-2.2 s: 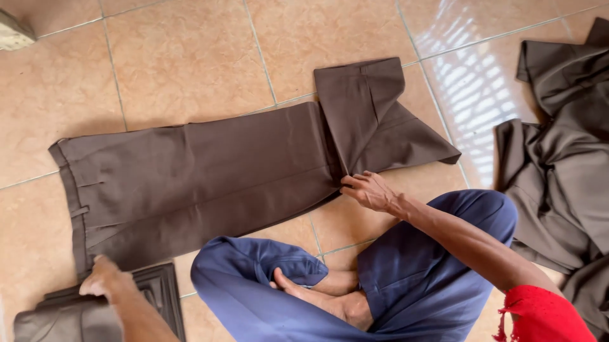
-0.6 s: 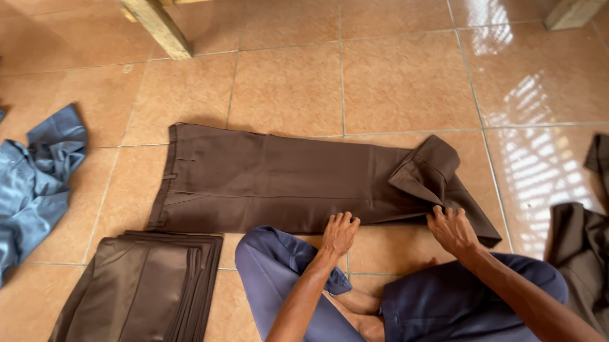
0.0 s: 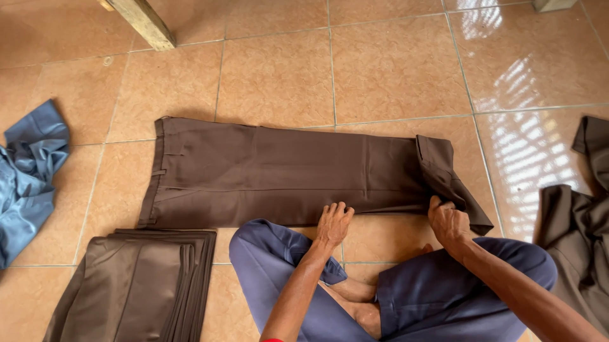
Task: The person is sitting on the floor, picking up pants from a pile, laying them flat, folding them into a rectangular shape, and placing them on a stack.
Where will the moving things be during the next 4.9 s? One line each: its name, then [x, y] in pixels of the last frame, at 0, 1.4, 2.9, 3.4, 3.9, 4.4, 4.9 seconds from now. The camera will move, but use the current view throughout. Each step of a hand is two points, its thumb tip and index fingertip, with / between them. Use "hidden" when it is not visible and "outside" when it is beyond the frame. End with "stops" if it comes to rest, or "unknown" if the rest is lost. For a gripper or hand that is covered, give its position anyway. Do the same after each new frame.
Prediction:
dark brown pants: [304, 176] [299, 174] [306, 181] [317, 181] [308, 184] [316, 181] [277, 179]
left hand: [347, 217]/[347, 212] [339, 205]/[344, 200] [355, 228]/[351, 217] [351, 218]/[349, 201] [371, 243]/[363, 218] [397, 249]/[390, 227] [398, 243]/[394, 226]
right hand: [443, 209]/[441, 205] [497, 160]/[495, 161] [505, 207]/[512, 204] [503, 190]/[514, 196] [522, 189]/[515, 193] [557, 158]/[551, 148] [345, 136]/[345, 110]

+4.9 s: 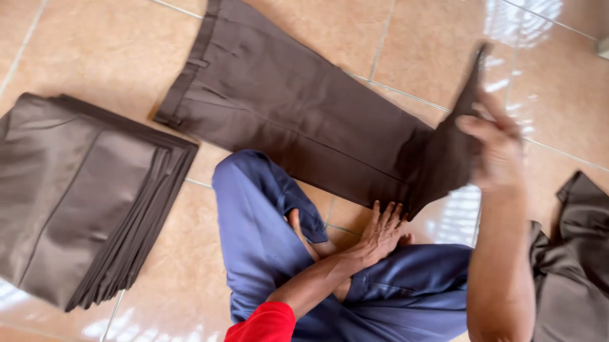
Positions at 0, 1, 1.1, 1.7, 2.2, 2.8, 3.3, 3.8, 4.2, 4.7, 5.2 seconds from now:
dark brown pants: [319, 123] [321, 111] [325, 115] [345, 122] [313, 97] [323, 109] [373, 138] [401, 152] [414, 152] stops
left hand: [403, 234]/[404, 216] [345, 177]/[320, 158] [350, 179]/[328, 161] [350, 197]/[342, 166] [358, 182]/[357, 183] [352, 166]/[347, 178] [336, 165]/[323, 173] [353, 150]/[328, 146] [391, 141]/[393, 124] [377, 145]/[360, 130] [360, 138]/[347, 122]
right hand: [464, 127]/[472, 93] [421, 179]/[429, 181] [430, 183]/[435, 184] [487, 177]/[478, 177] [336, 82]/[354, 62] [370, 161]/[386, 160] [422, 189]/[425, 190] [440, 204]/[443, 206] [445, 207]/[444, 209] [450, 200]/[463, 202] [449, 208]/[456, 214]

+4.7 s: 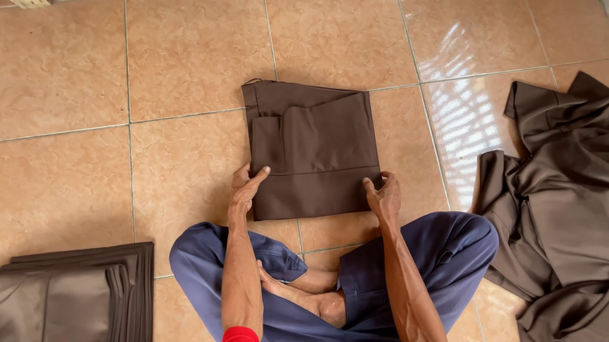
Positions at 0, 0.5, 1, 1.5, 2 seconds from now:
dark brown pants: [312, 152] [315, 153] [316, 153] [322, 204] [101, 302]
left hand: [271, 167]/[256, 159] [256, 168]/[239, 160] [278, 186]/[256, 181] [255, 237]/[265, 225] outside
right hand: [366, 180]/[383, 174] [372, 186]/[386, 186] [371, 190]/[381, 190] [419, 172]/[414, 164] [128, 167]/[122, 169]

